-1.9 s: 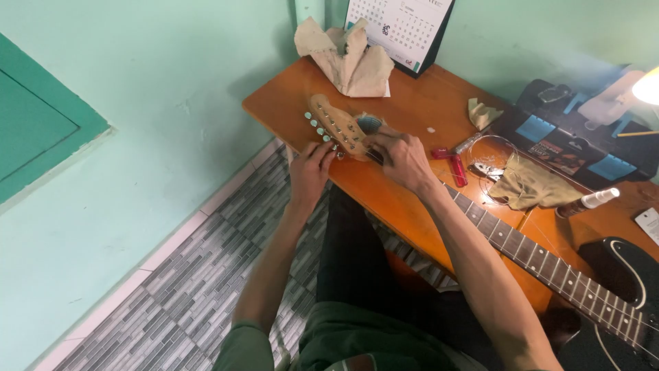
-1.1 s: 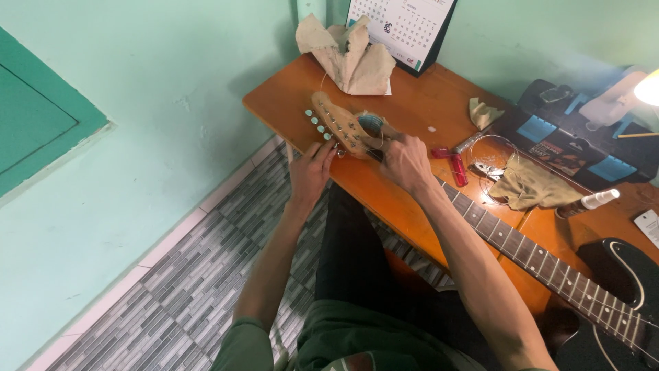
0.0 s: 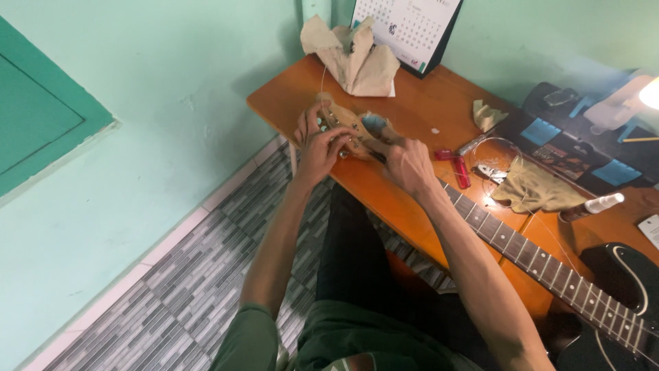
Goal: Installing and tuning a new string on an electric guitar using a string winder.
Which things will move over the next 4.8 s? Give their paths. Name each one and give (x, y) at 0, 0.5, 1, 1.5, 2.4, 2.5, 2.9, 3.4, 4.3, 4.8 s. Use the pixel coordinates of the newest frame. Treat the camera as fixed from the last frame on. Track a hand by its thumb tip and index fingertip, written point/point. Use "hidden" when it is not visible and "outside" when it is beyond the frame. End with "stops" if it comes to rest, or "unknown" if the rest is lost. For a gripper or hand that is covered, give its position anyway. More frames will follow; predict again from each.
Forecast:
right hand: (384, 159)/(390, 158) (384, 149)/(373, 141) (383, 141)/(374, 136) (377, 148)/(370, 143) (385, 146)/(374, 139) (382, 145)/(373, 139) (385, 149)/(372, 142) (388, 153)/(369, 146) (388, 153)/(368, 145) (381, 151)/(375, 149)

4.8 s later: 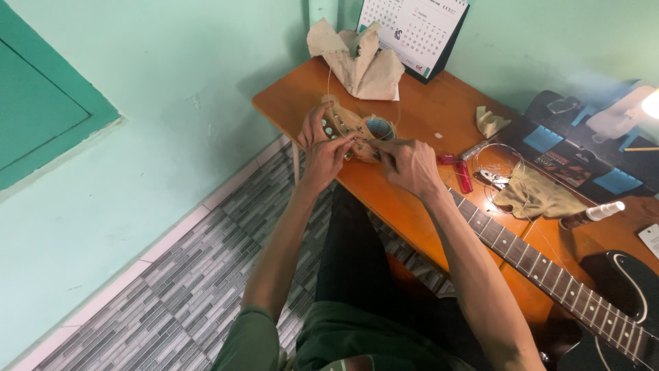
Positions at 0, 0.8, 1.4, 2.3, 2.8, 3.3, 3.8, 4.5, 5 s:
left hand: (352, 139)/(362, 134) (342, 152)/(338, 146) (335, 144)/(335, 160) (338, 146)/(343, 162) (339, 145)/(340, 157) (341, 154)/(343, 142) (342, 149)/(358, 136) (353, 142)/(354, 140) (357, 137)/(357, 131)
right hand: (384, 154)/(378, 152) (388, 156)/(378, 146) (391, 157)/(378, 145) (385, 149)/(383, 146) (386, 151)/(378, 146) (388, 151)/(377, 140) (390, 153)/(376, 142) (387, 147)/(382, 138) (407, 137)/(389, 130)

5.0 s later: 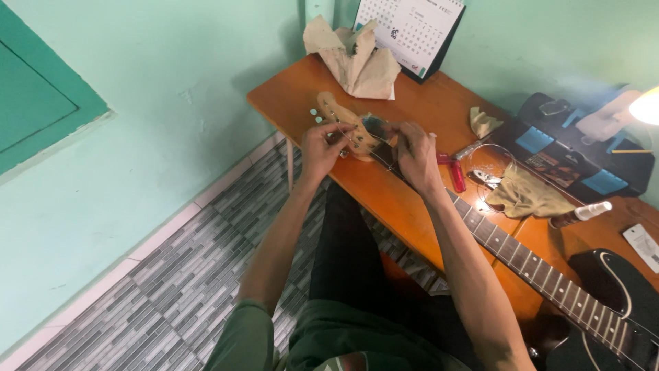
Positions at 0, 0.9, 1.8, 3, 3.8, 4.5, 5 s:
left hand: (354, 135)/(354, 129) (356, 132)/(356, 128) (352, 133)/(350, 126) (338, 152)/(337, 143) (335, 152)/(333, 143) (340, 142)/(335, 144) (337, 142)/(333, 154)
right hand: (404, 135)/(386, 128) (378, 157)/(375, 156) (379, 138)/(373, 140) (374, 148)/(383, 154) (375, 146)/(372, 143) (376, 144)/(370, 140) (376, 145)/(378, 147)

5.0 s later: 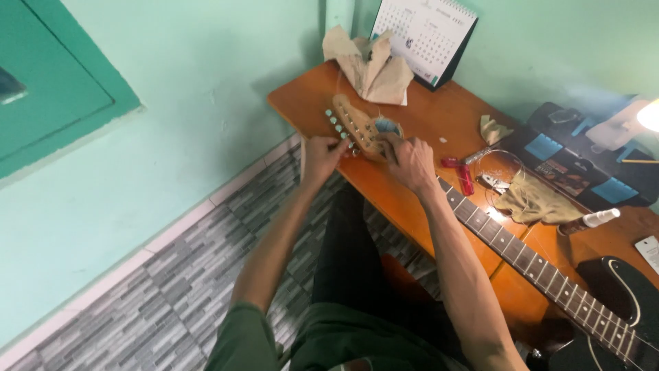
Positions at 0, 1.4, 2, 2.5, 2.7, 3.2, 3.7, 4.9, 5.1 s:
left hand: (347, 141)/(344, 153) (351, 142)/(348, 137) (346, 136)/(345, 145) (348, 134)/(349, 150) (349, 148)/(348, 139) (346, 139)/(346, 151) (345, 138)/(347, 150) (346, 148)/(344, 137) (348, 150)/(350, 138)

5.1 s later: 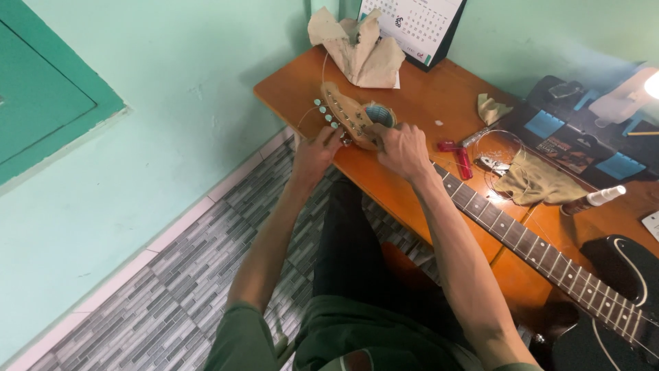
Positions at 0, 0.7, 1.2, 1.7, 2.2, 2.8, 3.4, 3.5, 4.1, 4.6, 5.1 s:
left hand: (341, 141)/(342, 128) (341, 138)/(340, 128) (342, 137)/(339, 130) (340, 135)/(335, 134) (338, 131)/(337, 144) (338, 141)/(340, 130) (340, 138)/(336, 130) (341, 139)/(338, 130) (342, 139)/(341, 128) (339, 131)/(336, 129) (343, 141)/(343, 127)
right hand: (380, 134)/(374, 137) (381, 140)/(389, 147) (379, 136)/(378, 140) (380, 137)/(374, 136) (378, 140)/(383, 146) (381, 136)/(372, 135) (378, 137)/(380, 142) (379, 137)/(376, 139) (379, 138)/(374, 138) (382, 142)/(389, 148) (384, 143)/(392, 150)

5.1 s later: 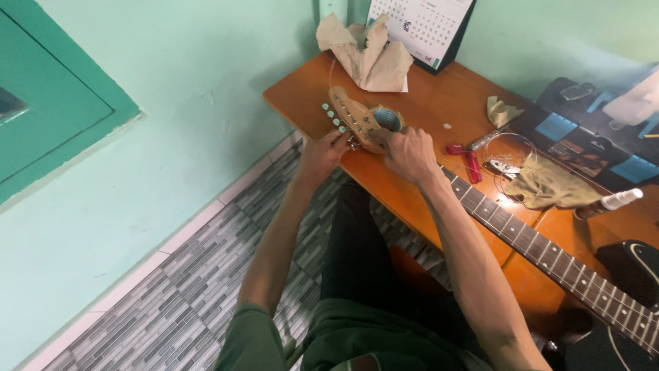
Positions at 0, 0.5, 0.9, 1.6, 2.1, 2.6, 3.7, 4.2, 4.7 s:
thin metal guitar string: (369, 133) (371, 133) (370, 134) (368, 134) (363, 139) (362, 139) (370, 142) (358, 147) (357, 148)
left hand: (350, 145)/(350, 131) (345, 133)/(343, 140) (350, 137)/(345, 141) (351, 138)/(348, 150) (357, 129)/(359, 123) (336, 120)/(350, 121) (375, 119)/(366, 123) (328, 114)/(332, 107) (348, 141)/(345, 145)
right hand: (391, 146)/(399, 153) (390, 144)/(400, 154) (390, 145)/(397, 153) (394, 146)/(399, 156) (390, 146)/(397, 155) (392, 147)/(399, 155) (385, 146)/(394, 153) (390, 146)/(400, 152) (387, 144)/(385, 145)

